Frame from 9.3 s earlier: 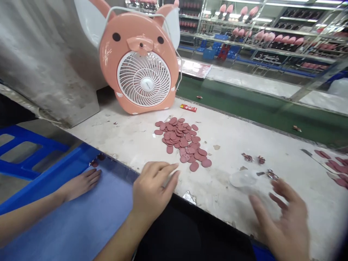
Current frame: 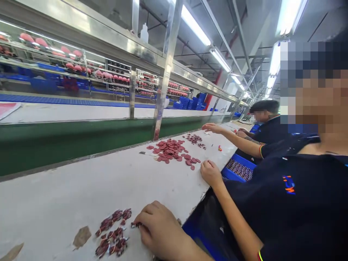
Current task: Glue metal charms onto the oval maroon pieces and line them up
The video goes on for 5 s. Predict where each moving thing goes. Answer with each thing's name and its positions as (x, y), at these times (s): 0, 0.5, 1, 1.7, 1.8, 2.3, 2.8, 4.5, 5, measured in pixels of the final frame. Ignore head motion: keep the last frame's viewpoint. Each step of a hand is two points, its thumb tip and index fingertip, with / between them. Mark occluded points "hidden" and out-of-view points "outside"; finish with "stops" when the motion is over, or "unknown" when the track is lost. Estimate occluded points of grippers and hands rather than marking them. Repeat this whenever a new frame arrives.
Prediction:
small metal charm: (134, 225) (145, 205) (141, 238) hidden hidden hidden hidden hidden hidden
right hand: (134, 228)/(135, 217) (189, 172)/(187, 167) (144, 235)/(138, 238) unknown

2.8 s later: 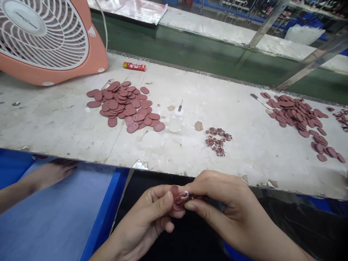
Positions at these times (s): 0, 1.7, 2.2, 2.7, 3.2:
maroon oval piece: (177, 198) (178, 208) (179, 201) (178, 200) (174, 197)
small metal charm: (184, 196) (186, 221) (184, 206) (184, 204) (179, 200)
left hand: (177, 192)/(183, 199) (181, 209)/(186, 204) (180, 198)/(181, 199) (180, 196)/(181, 199) (175, 194)/(177, 197)
right hand: (189, 205)/(174, 198) (195, 224)/(179, 218) (191, 210)/(177, 211) (190, 205)/(178, 210) (185, 205)/(171, 206)

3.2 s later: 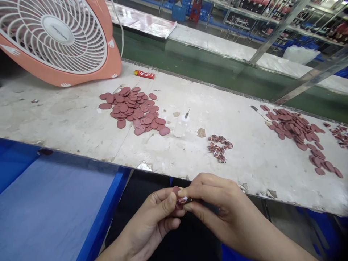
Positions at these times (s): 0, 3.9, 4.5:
left hand: (179, 195)/(181, 198) (39, 173)/(30, 168) (140, 132)/(140, 133)
right hand: (189, 205)/(176, 205) (204, 155)/(218, 137) (175, 132)/(182, 121)

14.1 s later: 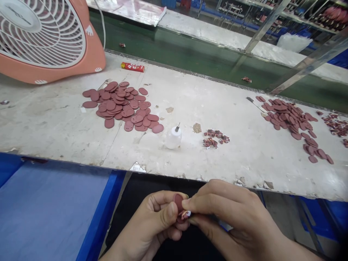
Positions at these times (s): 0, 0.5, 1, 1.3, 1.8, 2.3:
maroon oval piece: (179, 207) (183, 229) (181, 210) (179, 201) (168, 201) (142, 192)
small metal charm: (185, 215) (186, 217) (188, 220) (183, 204) (172, 194) (141, 203)
left hand: (182, 202)/(188, 207) (190, 240)/(188, 218) (187, 208)/(191, 214) (179, 197)/(184, 203) (163, 190)/(175, 196) (130, 213)/(120, 195)

